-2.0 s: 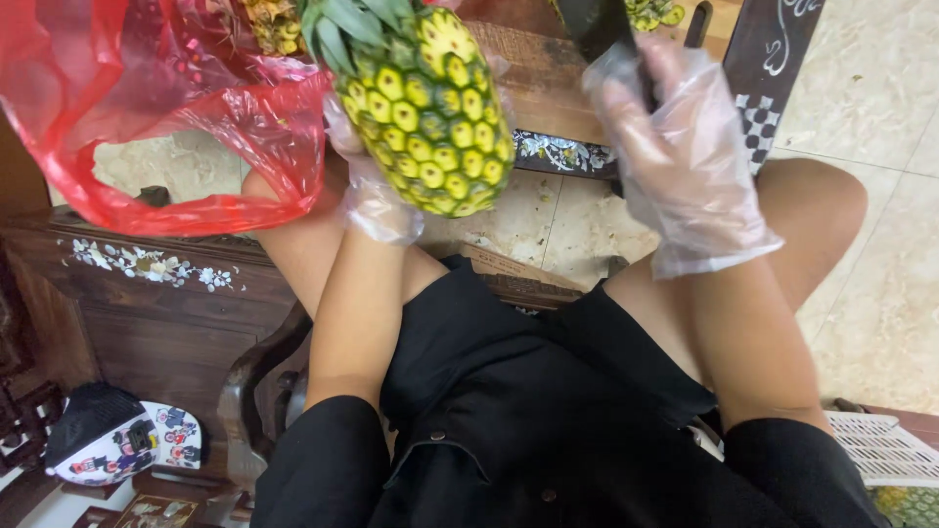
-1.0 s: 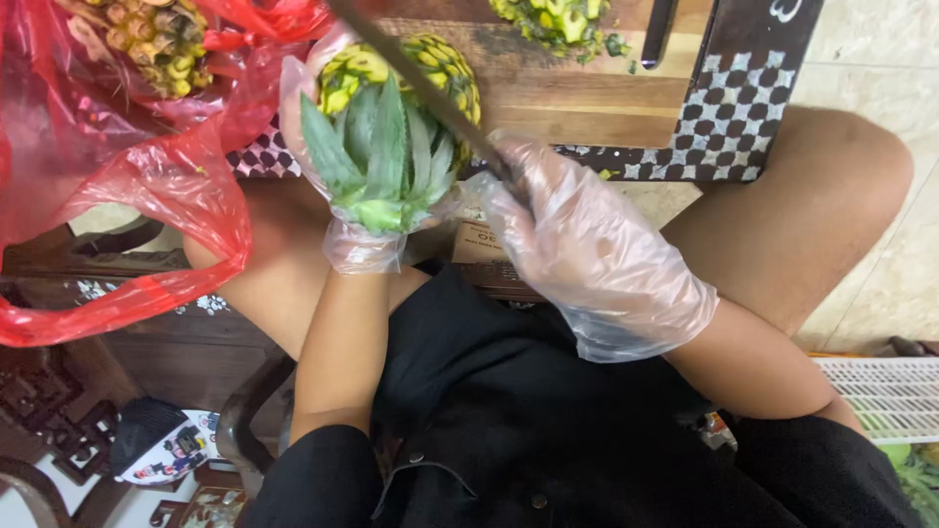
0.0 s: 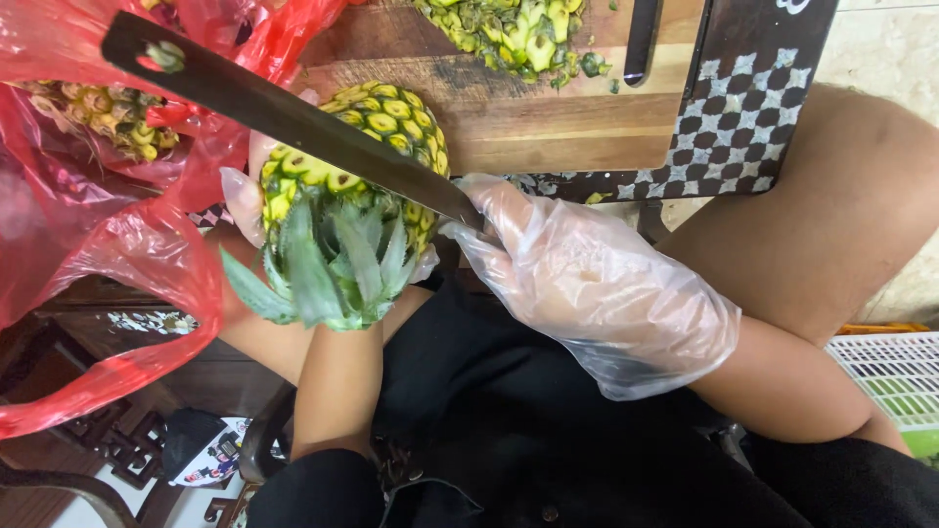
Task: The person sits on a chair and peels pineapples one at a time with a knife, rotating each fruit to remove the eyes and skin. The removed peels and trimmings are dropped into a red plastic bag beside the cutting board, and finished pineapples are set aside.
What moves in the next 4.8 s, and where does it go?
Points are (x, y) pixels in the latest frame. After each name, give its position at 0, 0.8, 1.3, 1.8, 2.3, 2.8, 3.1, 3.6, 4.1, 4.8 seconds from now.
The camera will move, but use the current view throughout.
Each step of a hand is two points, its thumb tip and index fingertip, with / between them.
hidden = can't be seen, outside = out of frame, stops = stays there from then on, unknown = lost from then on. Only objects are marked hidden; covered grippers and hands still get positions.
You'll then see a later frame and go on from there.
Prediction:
partly peeled pineapple with leafy crown: (352, 179) (334, 176) (331, 177) (344, 166) (330, 170) (337, 202) (316, 187) (332, 201) (317, 189) (320, 204)
large dark-bladed knife: (315, 135) (415, 109) (338, 139) (374, 111) (371, 125) (393, 110) (504, 76) (571, 95) (661, 107) (640, 162)
left hand: (230, 145)/(268, 67) (320, 193)/(319, 138) (333, 191)/(317, 133) (349, 198)/(315, 135) (360, 199)/(300, 126) (371, 232)/(212, 91) (327, 224)/(189, 103) (426, 244)/(233, 180) (403, 219)/(175, 186) (656, 287)/(660, 154)
right hand: (483, 255)/(473, 185) (505, 203)/(515, 179) (489, 260)/(486, 225) (472, 237)/(480, 205) (515, 227)/(497, 190) (502, 199)/(486, 171) (557, 153)/(559, 122) (556, 159)/(593, 95) (645, 177)/(687, 124) (661, 256)/(707, 181)

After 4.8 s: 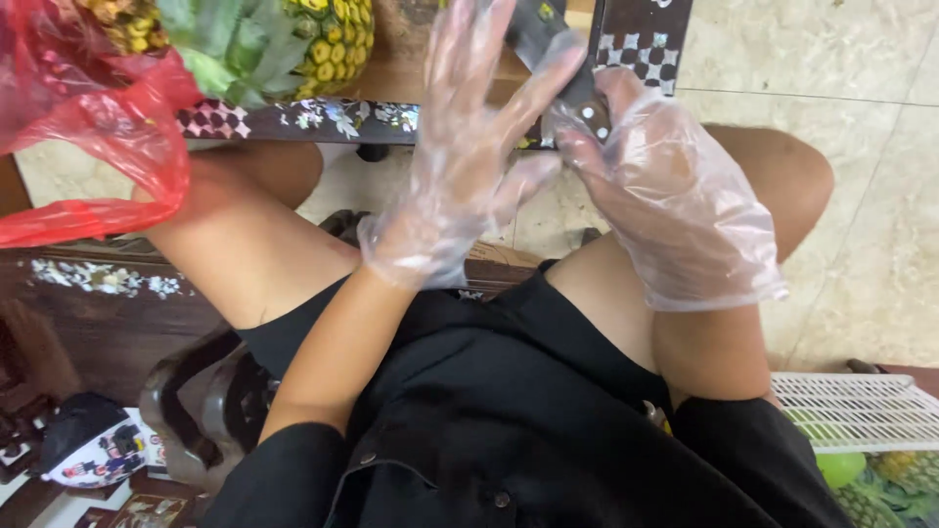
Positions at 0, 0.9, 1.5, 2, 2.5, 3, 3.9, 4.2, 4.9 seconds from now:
partly peeled pineapple with leafy crown: (293, 37) (293, 37) (293, 37) (267, 70) (297, 72) (292, 84) (242, 128) (234, 168) (256, 115)
large dark-bladed knife: (546, 47) (603, 53) (595, 24) (471, 26) (433, 53) (384, 73) (458, 34) (442, 47) (416, 64)
left hand: (557, 156)/(562, 48) (530, 66)/outside (359, 117)/(129, 95) (272, 134)/outside (353, 132)/(232, 59) (359, 159)/(221, 30) (189, 103)/(241, 37) (174, 124)/(250, 56) (206, 85)/(263, 20)
right hand: (562, 130)/(596, 76) (622, 138)/(656, 83) (578, 91)/(598, 31) (484, 106)/(498, 57) (444, 135)/(442, 132) (400, 159)/(404, 152) (440, 113)/(451, 115) (436, 135)/(444, 127) (428, 152)/(435, 142)

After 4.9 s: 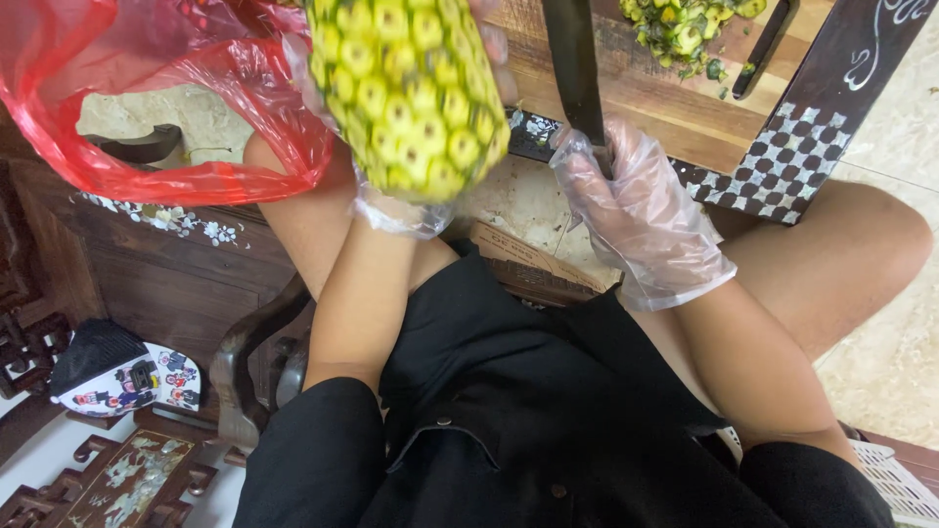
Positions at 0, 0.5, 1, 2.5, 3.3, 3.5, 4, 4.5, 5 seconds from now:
partly peeled pineapple with leafy crown: (408, 85) (408, 68) (554, 68) (544, 104) (488, 87) (456, 70) (463, 58) (532, 71) (537, 53)
large dark-bladed knife: (575, 70) (608, 61) (693, 21) (636, 53) (624, 71) (633, 67) (625, 86) (619, 74) (627, 62)
left hand: (368, 44)/outside (347, 75)/(398, 2) (455, 78)/(450, 3) (503, 140)/(494, 78) (474, 143)/(400, 65) (487, 119)/(387, 31) (512, 100)/outside (559, 139)/outside (589, 106)/(545, 7)
right hand: (563, 159)/(563, 150) (570, 141)/(580, 127) (619, 86)/(616, 73) (668, 78)/(599, 87) (630, 88)/(592, 108) (628, 109)/(611, 126) (630, 153)/(649, 151) (606, 147)/(614, 155) (610, 143)/(612, 152)

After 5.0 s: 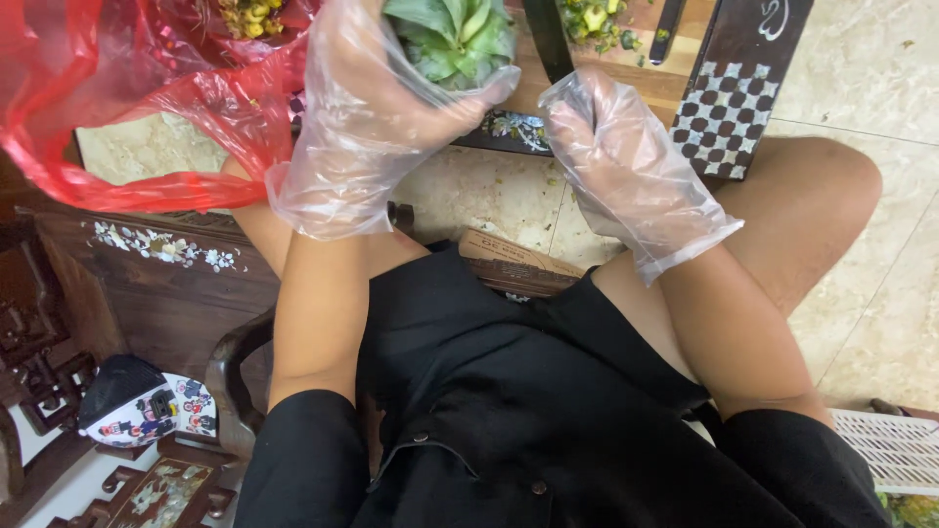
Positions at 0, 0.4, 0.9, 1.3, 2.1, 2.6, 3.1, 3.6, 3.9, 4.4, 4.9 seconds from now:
partly peeled pineapple with leafy crown: (445, 38) (416, 51) (417, 56) (414, 51) (437, 51) (441, 40) (441, 30) (438, 33) (455, 32) (430, 49) (425, 52)
large dark-bladed knife: (549, 38) (535, 52) (465, 80) (495, 80) (477, 76) (508, 67) (518, 49) (525, 45) (528, 43) (494, 57) (455, 73)
left hand: (506, 82)/outside (445, 53)/outside (384, 45)/(282, 2) (370, 26)/outside (443, 27)/outside (478, 20)/outside (476, 18)/outside (487, 13)/(416, 0) (479, 22)/(410, 3) (436, 16)/(370, 2) (398, 28)/(319, 4)
right hand: (546, 117)/(553, 127) (528, 125)/(543, 152) (483, 184)/(483, 170) (498, 179)/(504, 168) (471, 167)/(480, 137) (519, 158)/(524, 137) (534, 129)/(508, 119) (581, 76)/(530, 58) (590, 100)/(549, 93) (554, 58)/(568, 27) (473, 157)/(482, 140)

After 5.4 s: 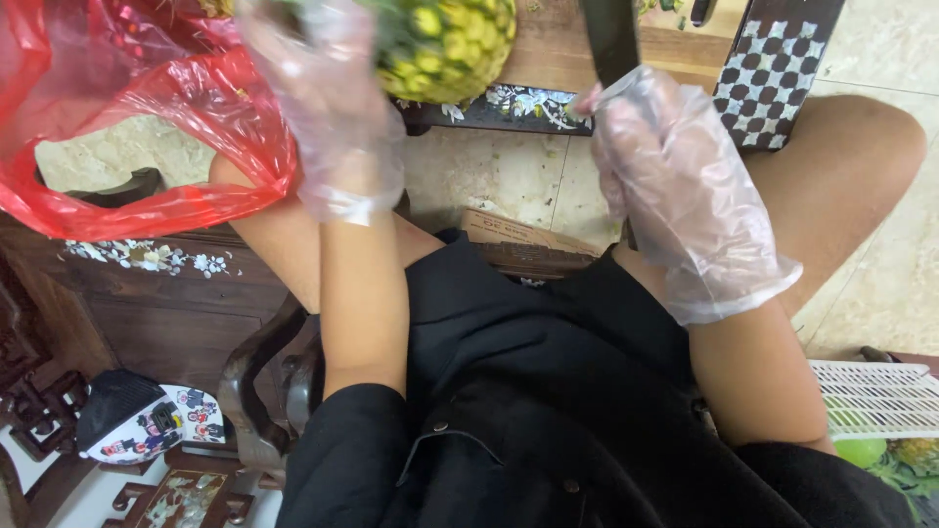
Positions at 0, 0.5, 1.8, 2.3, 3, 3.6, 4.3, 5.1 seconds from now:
partly peeled pineapple with leafy crown: (428, 41) (403, 47) (415, 56) (409, 58) (457, 62) (438, 57) (492, 72) (417, 36)
large dark-bladed knife: (612, 41) (479, 62) (523, 34) (501, 121) (523, 51) (518, 56) (576, 70) (616, 19)
left hand: outside (343, 59)/(292, 1) (470, 135)/(314, 24) (437, 108)/(307, 26) (530, 86)/(390, 10) (508, 67)/(369, 15) (549, 106)/(436, 28) (466, 99)/(307, 34)
right hand: (586, 114)/(562, 126) (494, 156)/(508, 139) (502, 88)/(529, 30) (496, 158)/(505, 157) (562, 165)/(550, 120) (581, 149)/(579, 115) (637, 183)/(618, 128) (617, 71)/(626, 77)

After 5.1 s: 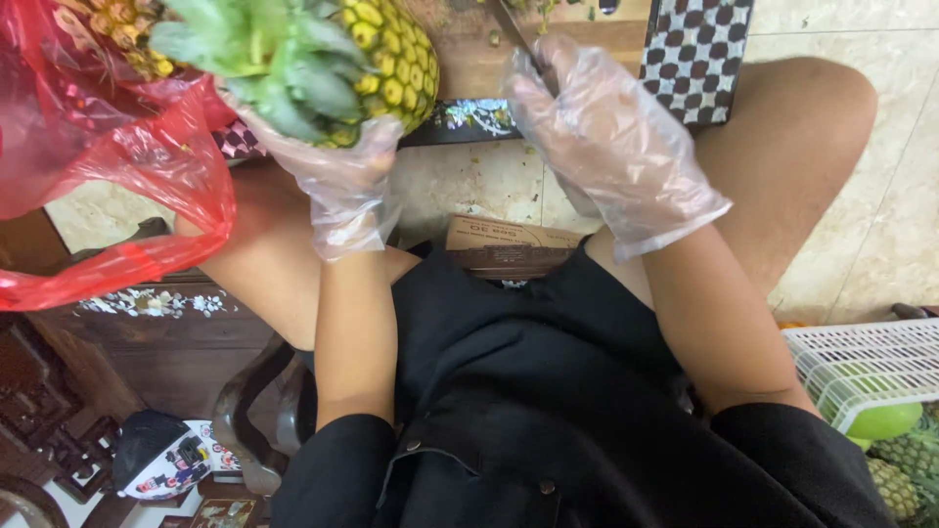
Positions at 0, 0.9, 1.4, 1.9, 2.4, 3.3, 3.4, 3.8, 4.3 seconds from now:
partly peeled pineapple with leafy crown: (340, 66) (379, 147) (416, 90) (358, 114) (349, 84) (372, 83) (371, 85) (373, 87) (395, 94)
large dark-bladed knife: (512, 29) (494, 59) (544, 44) (573, 34) (440, 92) (407, 81) (391, 86) (377, 84) (439, 96)
left hand: (400, 118)/(235, 81) (303, 118)/(300, 43) (368, 132)/(393, 51) (331, 168)/(330, 69) (423, 113)/(275, 51) (439, 140)/(290, 34) (439, 142)/(283, 46) (446, 160)/(294, 69) (453, 131)/(319, 71)
right hand: (518, 81)/(539, 82) (473, 171)/(457, 140) (453, 183)/(483, 84) (534, 110)/(537, 131) (462, 188)/(470, 182) (465, 199)/(478, 160) (474, 201)/(487, 161) (465, 205)/(481, 175) (490, 181)/(490, 126)

